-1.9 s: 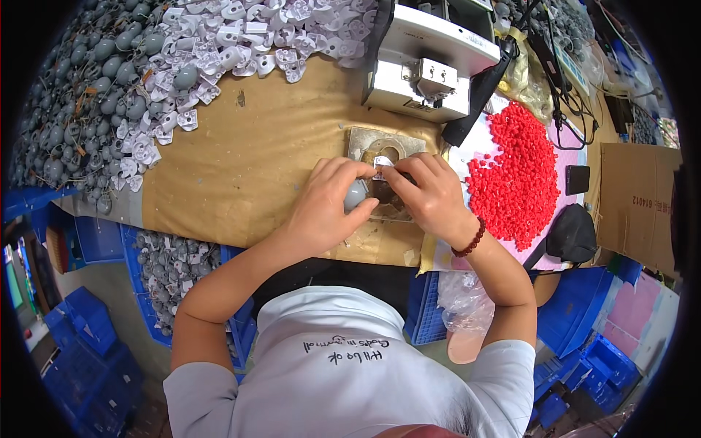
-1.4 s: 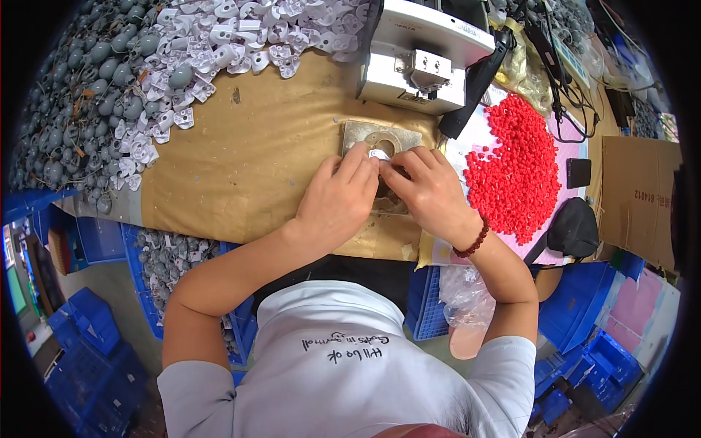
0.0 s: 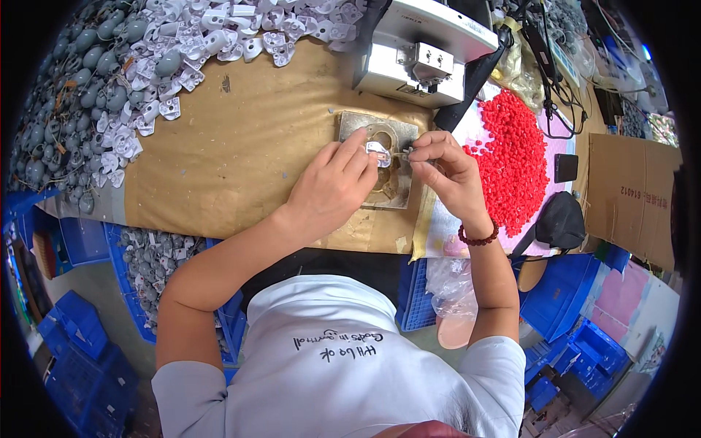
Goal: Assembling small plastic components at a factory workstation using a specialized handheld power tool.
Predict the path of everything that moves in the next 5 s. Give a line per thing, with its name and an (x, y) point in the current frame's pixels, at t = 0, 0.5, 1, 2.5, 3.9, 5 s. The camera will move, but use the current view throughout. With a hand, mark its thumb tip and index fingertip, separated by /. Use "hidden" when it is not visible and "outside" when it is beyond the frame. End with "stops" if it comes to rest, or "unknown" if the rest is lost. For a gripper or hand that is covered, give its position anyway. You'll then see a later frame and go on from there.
black electric screwdriver: (474, 80) (474, 80) (474, 80) (528, 8) (533, 111) (472, 81)
grey ball with wires: (412, 154) (402, 137) (386, 141) (383, 141) (384, 149) (195, 204)
white plastic housing: (378, 153) (378, 153) (375, 155) (383, 158) (383, 160) (202, 214)
left hand: (356, 181)/(371, 157) (358, 182)/(371, 161) (358, 180)/(370, 160) (373, 165)/(382, 140) (374, 162)/(379, 138) (197, 230)/(181, 204)
right hand: (416, 172)/(412, 150) (400, 153)/(405, 118) (385, 157)/(388, 118) outside (459, 102)/(474, 85) (456, 133)/(455, 124)

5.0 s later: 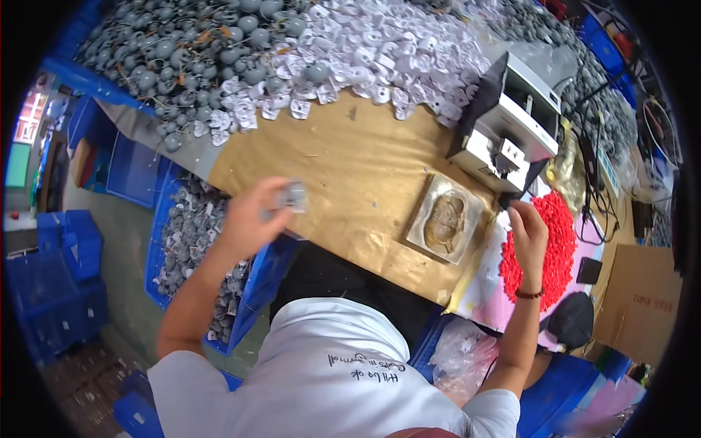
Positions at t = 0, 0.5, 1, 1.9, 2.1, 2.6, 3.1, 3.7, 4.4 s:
grey ball with wires: (317, 72) (317, 72) (317, 72) (309, 66) (314, 45) outside (511, 110) (422, 241) (424, 236)
white plastic housing: hidden hidden (384, 158) (447, 213) stops
small red plastic insert: hidden hidden (517, 225) (463, 217) (447, 215) (447, 215) (447, 215) (447, 215) hidden
left hand: (284, 216)/(283, 188) (254, 154)/(255, 144) (382, 164)/(387, 152) (317, 85)/(318, 57) (318, 65)/(322, 37) (243, 9)/outside (478, 135)/(506, 89) (421, 256)/(433, 235) (417, 249)/(432, 234)
right hand: (509, 216)/(510, 208) (514, 238)/(514, 230) (519, 235)/(522, 231) (450, 229)/(451, 217) (459, 227)/(466, 209) (480, 224)/(481, 213) (511, 212)/(530, 181) (460, 234)/(459, 223) (453, 239)/(453, 219)

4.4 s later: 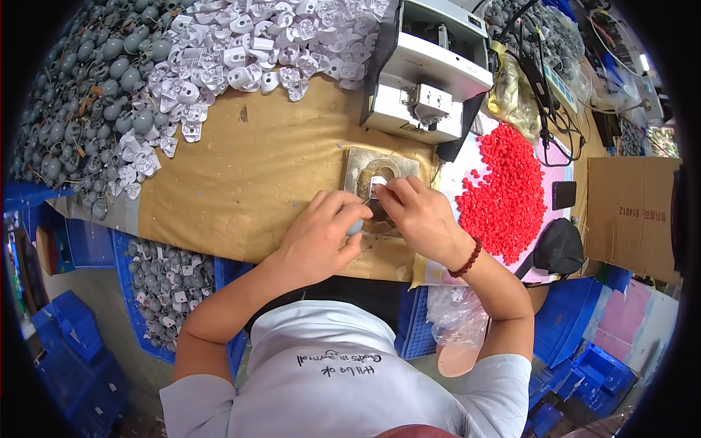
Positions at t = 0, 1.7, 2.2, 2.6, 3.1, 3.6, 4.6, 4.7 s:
black electric screwdriver: (469, 115) (469, 115) (469, 115) (510, 110) (500, 62) (505, 134) (500, 188) (500, 188)
grey ball with wires: (355, 224) (390, 175) stops
left hand: (354, 238)/(365, 218) (364, 210)/(375, 192) (377, 201)/(390, 174) (378, 195)/(388, 173) (380, 195)/(382, 175) (380, 195)/(385, 173) (378, 196)/(378, 179) (378, 196)/(378, 179)
right hand: (393, 215)/(387, 192) (384, 187)/(396, 175) (475, 119)/(488, 109) (494, 101)/(526, 95) (453, 48)/(469, 49) (433, 142)/(476, 83) (411, 188)/(444, 139) (411, 190)/(444, 143)

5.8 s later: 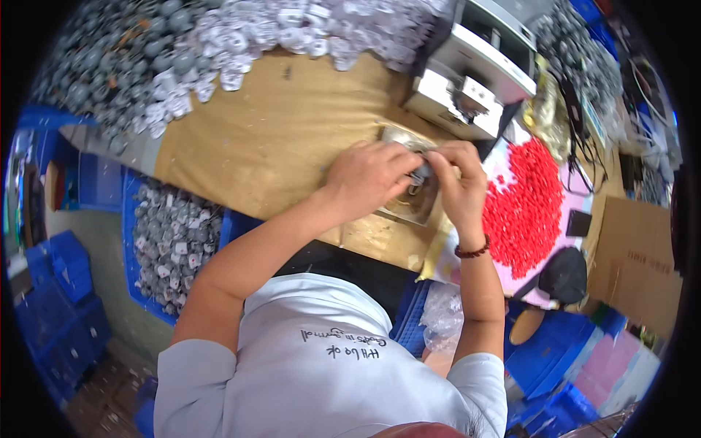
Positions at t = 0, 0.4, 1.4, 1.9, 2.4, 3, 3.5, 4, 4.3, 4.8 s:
grey ball with wires: (421, 170) (356, 161) hidden hidden hidden hidden hidden hidden hidden hidden
white plastic housing: (415, 182) (349, 175) hidden hidden hidden hidden hidden hidden hidden hidden
grey ball with wires: hidden hidden hidden hidden hidden hidden hidden (324, 37) (343, 114) (363, 206)
white plastic housing: hidden hidden (230, 66) (290, 129) (378, 162) (403, 170) (410, 171) stops
small red plastic insert: hidden hidden hidden hidden (491, 168) (451, 170) (409, 172) stops
left hand: (407, 182)/(415, 163) (340, 180)/(340, 151) (235, 91)/(239, 72) (285, 141)/(289, 126) (372, 173)/(378, 156) (328, 115)/(331, 87) (160, 18)/(146, 35) outside (463, 139)/(473, 117) (385, 224)/(394, 196)
right hand: (432, 158)/(433, 154) (475, 126)/(462, 127) (503, 180)/(503, 173) (504, 181)/(502, 173) (491, 181)/(494, 173) (411, 184)/(413, 174) (433, 180)/(440, 158) (468, 154)/(475, 132) (449, 118)/(453, 92) (431, 183)/(427, 169)

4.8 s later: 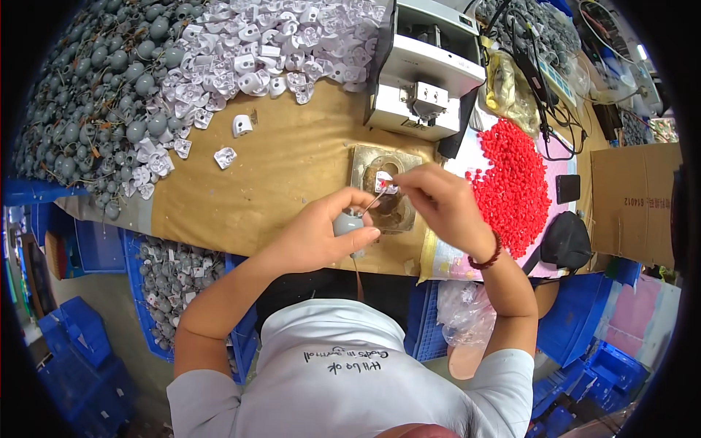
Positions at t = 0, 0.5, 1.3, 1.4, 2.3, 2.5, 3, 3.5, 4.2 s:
black electric screwdriver: (464, 115) (464, 115) (464, 115) (464, 115) (464, 115) (464, 115) (464, 115) (468, 107) (483, 47)
grey ball with wires: (348, 227) (357, 216) (431, 189) (427, 183) (411, 172) (399, 172) (393, 169) stops
left hand: (371, 238)/(375, 211) (363, 224)/(365, 200) (369, 206)/(387, 184) (367, 205)/(385, 184) (372, 206)/(385, 188) (370, 205)/(382, 190) (378, 195)/(383, 178) (382, 190)/(387, 171) (384, 190)/(388, 170)
right hand: (407, 191)/(399, 179) (398, 206)/(387, 186) (427, 199)/(431, 184) (425, 193)/(427, 179) (405, 181)/(410, 147) (393, 187)/(394, 161) (395, 180)/(392, 149) (457, 96)/(467, 91) (435, 48)/(448, 43)

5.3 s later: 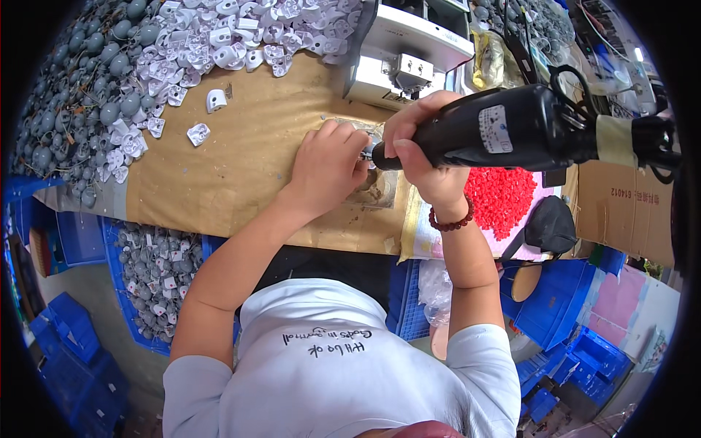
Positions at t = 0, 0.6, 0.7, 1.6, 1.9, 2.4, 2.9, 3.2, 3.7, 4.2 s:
black electric screwdriver: (476, 129) (483, 100) (491, 93) (445, 104) stops
grey ball with wires: (370, 143) (372, 143) (371, 143) (377, 153) (207, 172) hidden hidden hidden hidden hidden
white plastic housing: (367, 157) (369, 159) (365, 158) (367, 161) (206, 187) hidden hidden hidden hidden hidden
white plastic housing: (198, 134) (198, 134) (198, 134) (198, 134) (198, 134) (198, 134) (202, 132) (282, 149) (366, 159) (366, 159)
small red plastic insert: hidden hidden hidden hidden hidden hidden hidden hidden (452, 150) (382, 163)
left hand: (358, 167)/(364, 147) (361, 164)/(363, 140) (362, 162)/(363, 136) (364, 167)/(368, 144) (212, 195)/(197, 167) (107, 309)/(97, 302) (204, 146)/(200, 128) (285, 161)/(284, 142) (368, 171)/(365, 147) (158, 46)/(158, 20)
right hand: (385, 148)/(409, 100) (424, 112)/(442, 70) (480, 80)/(477, 76) (402, 112)/(399, 104) (445, 110)/(437, 103) (466, 144)/(463, 135) (462, 162)/(459, 155) (460, 165)/(455, 160) (463, 160)/(460, 153) (389, 167)/(397, 162)

